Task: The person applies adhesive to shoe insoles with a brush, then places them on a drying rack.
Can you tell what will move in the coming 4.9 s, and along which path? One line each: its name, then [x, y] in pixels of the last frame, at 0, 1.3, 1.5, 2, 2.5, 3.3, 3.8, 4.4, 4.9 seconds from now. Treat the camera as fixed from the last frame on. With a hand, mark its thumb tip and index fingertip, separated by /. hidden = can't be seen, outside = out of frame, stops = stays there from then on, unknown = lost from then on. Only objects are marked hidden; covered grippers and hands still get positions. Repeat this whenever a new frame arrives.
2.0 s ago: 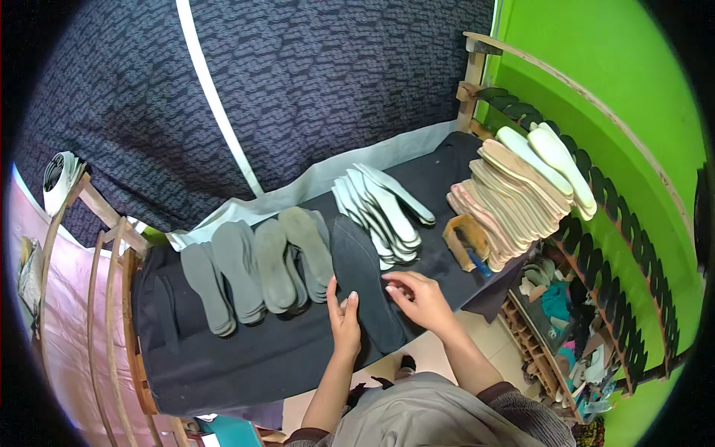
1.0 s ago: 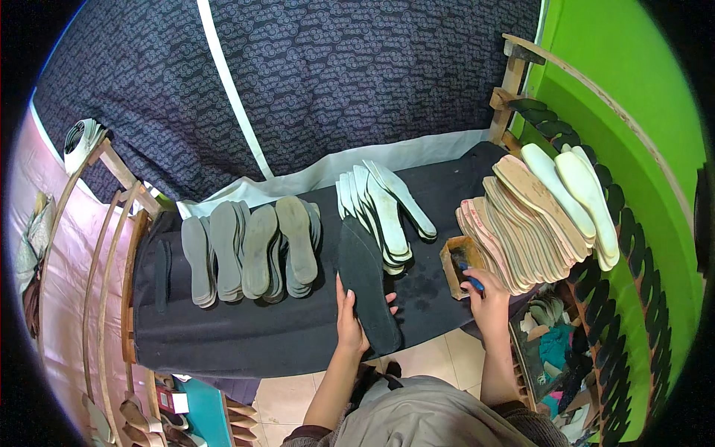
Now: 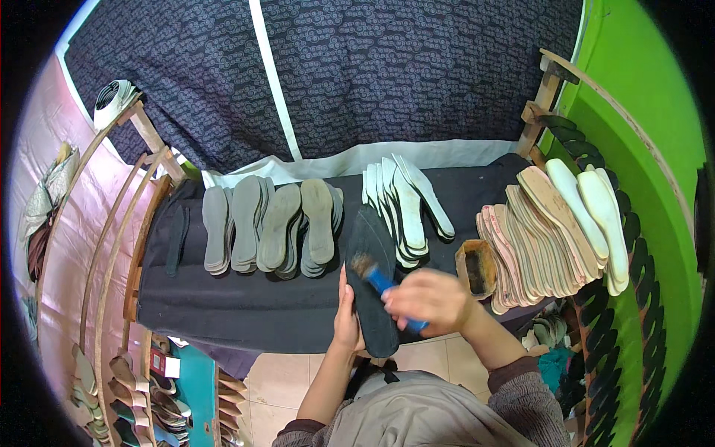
black pointed insole: [372, 279] [359, 284] [357, 283] [349, 285] [344, 281] [338, 276] [328, 272] [310, 263] [298, 258]
blue-handled glue brush: [385, 289] [374, 307] [385, 282] [393, 285] [366, 324] [368, 312] [375, 310] [372, 329] [378, 325]
left hand: [343, 285]/[348, 265] [333, 287]/[336, 265] [332, 290]/[335, 265] [325, 297]/[334, 267] [319, 292]/[322, 267] [307, 287]/[309, 265] [303, 284]/[302, 258] [288, 278]/[287, 255] [275, 271]/[275, 248]
right hand: [402, 306]/[396, 294] [401, 324]/[386, 317] [394, 314]/[391, 301] [395, 321]/[396, 308] [383, 342]/[378, 333] [388, 337]/[378, 328] [387, 340]/[380, 329] [387, 349]/[383, 341] [390, 351]/[386, 341]

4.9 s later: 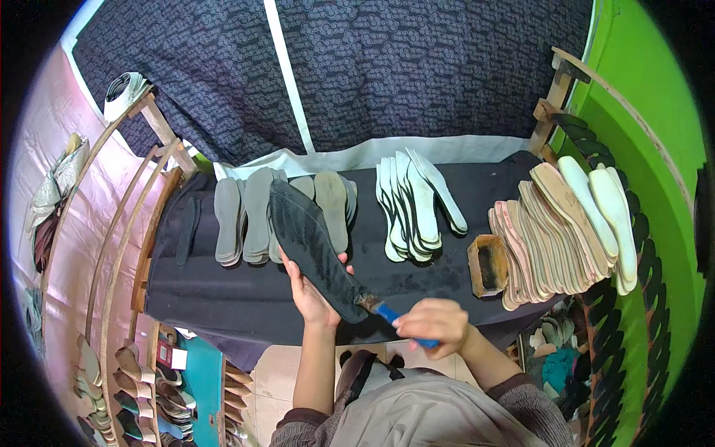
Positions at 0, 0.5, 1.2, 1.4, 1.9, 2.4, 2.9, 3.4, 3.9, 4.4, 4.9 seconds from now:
black pointed insole: [312, 249] [343, 258] [361, 265] [360, 264] [361, 270] [360, 275] [365, 279] [358, 269] [338, 262] [362, 264] [393, 266]
blue-handled glue brush: [392, 317] [384, 313] [384, 295] [383, 295] [401, 274] [396, 244] [403, 236] [392, 301] [439, 311] [495, 270] [486, 284]
left hand: [289, 262]/[289, 240] [321, 272]/[320, 247] [333, 278]/[335, 249] [331, 276]/[335, 248] [335, 280]/[337, 253] [334, 285]/[337, 258] [339, 288]/[341, 262] [334, 277]/[332, 253] [315, 273]/[311, 249] [338, 273]/[337, 250] [368, 265]/[371, 243]
right hand: [403, 344]/[400, 334] [398, 337]/[392, 327] [399, 331]/[392, 318] [399, 325]/[391, 316] [412, 299]/[408, 287] [404, 278]/[407, 264] [415, 266]/[412, 252] [404, 323]/[398, 316] [450, 322]/[451, 310] [497, 279]/[498, 267] [478, 305]/[491, 278]

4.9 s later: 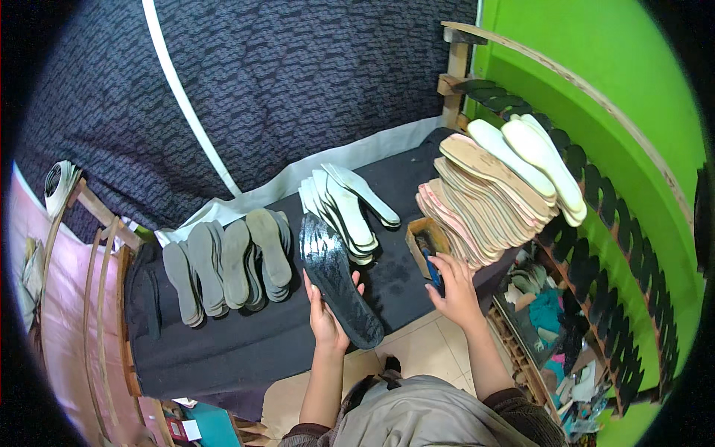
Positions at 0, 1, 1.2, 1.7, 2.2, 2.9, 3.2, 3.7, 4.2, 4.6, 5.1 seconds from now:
black pointed insole: [336, 279] [535, 246] [562, 222] [591, 211] [677, 243] hidden hidden hidden hidden hidden hidden
left hand: [313, 286]/[310, 265] [512, 266]/[499, 226] [543, 236]/[529, 198] [574, 232]/[562, 203] [659, 255]/[652, 224] unknown
right hand: [431, 288]/[433, 260] [531, 296]/[538, 272] [556, 268]/[560, 246] [585, 260]/[587, 248] [646, 308]/[664, 285] unknown

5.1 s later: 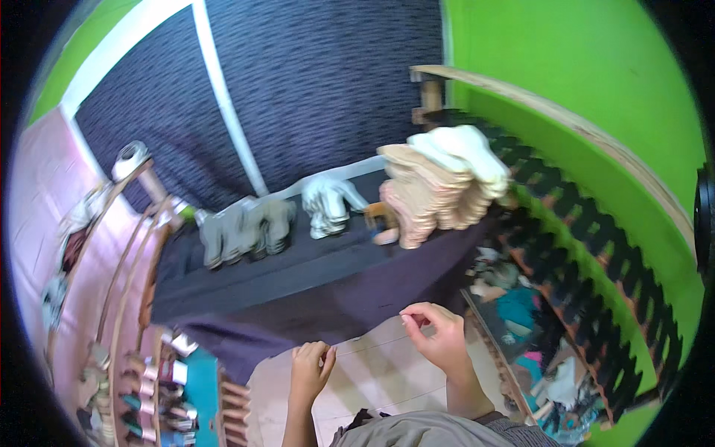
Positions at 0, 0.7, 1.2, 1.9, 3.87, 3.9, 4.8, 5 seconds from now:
blue-handled glue brush: [380, 227] [380, 227] [380, 227] [380, 227] [381, 226] [381, 224] [333, 199] [318, 214]
black pointed insole: hidden [177, 254] [177, 254] [180, 252] [326, 222] [326, 222] [324, 217] [326, 222]
left hand: [337, 349]/[330, 356] [224, 345]/[222, 351] [199, 301]/[196, 300] [195, 280]/[186, 272] [319, 234]/[341, 232] [319, 234]/[341, 233] [321, 232]/[333, 225] [321, 235]/[327, 228]
right hand: [412, 317]/[412, 311] [219, 310]/[218, 306] [203, 272]/[204, 269] [204, 259]/[206, 258] [384, 238]/[387, 228] [386, 236]/[388, 225] [340, 223]/[333, 207] [334, 230]/[323, 218]

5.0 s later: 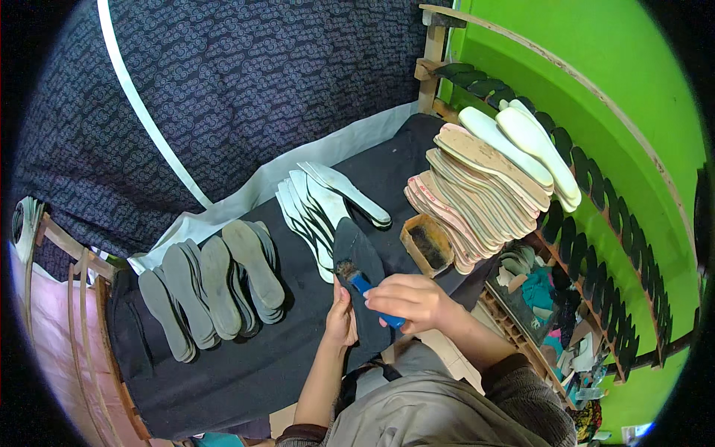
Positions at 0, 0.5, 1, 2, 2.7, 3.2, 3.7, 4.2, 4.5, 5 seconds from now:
blue-handled glue brush: [368, 291] [372, 264] [369, 247] [372, 249] [356, 289] [372, 268] [366, 294] [360, 313] [362, 313] [366, 309]
black pointed insole: [363, 282] [362, 284] [358, 279] [351, 274] [343, 273] [344, 270] [333, 270] [331, 270] [323, 267] [320, 269]
left hand: [340, 286]/[338, 264] [343, 288]/[345, 264] [339, 285]/[340, 260] [336, 285]/[338, 260] [318, 283]/[324, 261] [322, 282]/[327, 259] [316, 282]/[320, 261] [315, 282]/[318, 261] [309, 284]/[311, 263] [305, 285]/[304, 263]
right hand: [391, 302]/[376, 293] [388, 284]/[377, 273] [384, 274]/[372, 261] [383, 288]/[375, 273] [380, 302]/[365, 293] [391, 295]/[377, 281] [382, 312]/[370, 299] [379, 323]/[368, 314] [379, 327]/[369, 315] [385, 323]/[373, 313]

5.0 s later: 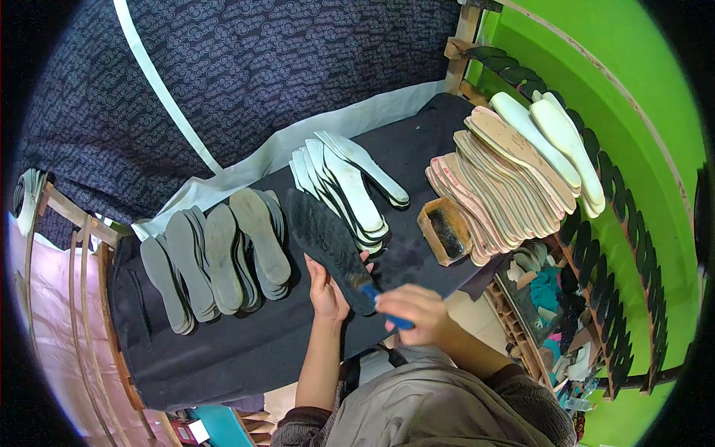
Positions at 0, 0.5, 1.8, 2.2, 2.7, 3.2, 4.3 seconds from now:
blue-handled glue brush: [378, 298] [392, 300] [395, 312] [375, 288] [358, 269] [388, 323] [384, 289]
black pointed insole: [331, 249] [331, 250] [329, 250] [351, 252] [354, 255] [345, 255] [346, 254]
left hand: [312, 262]/[313, 239] [312, 263]/[315, 241] [312, 259]/[317, 239] [332, 261]/[340, 239] [336, 264]/[342, 244] [327, 265]/[335, 244] [326, 262]/[332, 242]
right hand: [394, 312]/[384, 301] [401, 319]/[395, 306] [407, 325]/[400, 316] [386, 303]/[376, 292] [375, 291]/[360, 277] [404, 335]/[392, 328] [394, 308]/[388, 295]

